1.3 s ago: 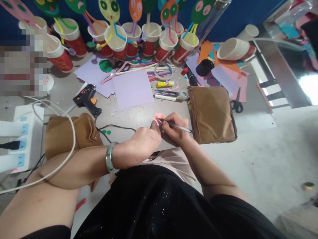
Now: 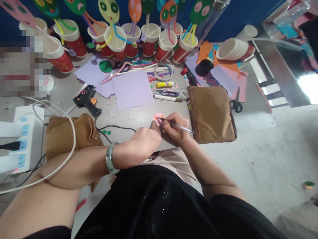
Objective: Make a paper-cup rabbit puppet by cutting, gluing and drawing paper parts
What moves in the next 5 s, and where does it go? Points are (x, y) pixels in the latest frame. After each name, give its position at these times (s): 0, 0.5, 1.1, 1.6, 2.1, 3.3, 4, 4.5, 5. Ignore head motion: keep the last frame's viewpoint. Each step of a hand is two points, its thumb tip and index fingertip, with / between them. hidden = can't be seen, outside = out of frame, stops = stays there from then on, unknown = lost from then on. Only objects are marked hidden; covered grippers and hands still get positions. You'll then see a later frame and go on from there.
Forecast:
black ballpoint pen: (177, 125) (183, 127) (186, 124) (184, 123) (183, 123) (184, 123) (176, 126) stops
right hand: (165, 121)/(166, 124) (169, 120)/(171, 123) (171, 117)/(174, 122) (170, 117)/(173, 122) (170, 118)/(173, 121) (170, 118)/(172, 122) (163, 121)/(164, 124) stops

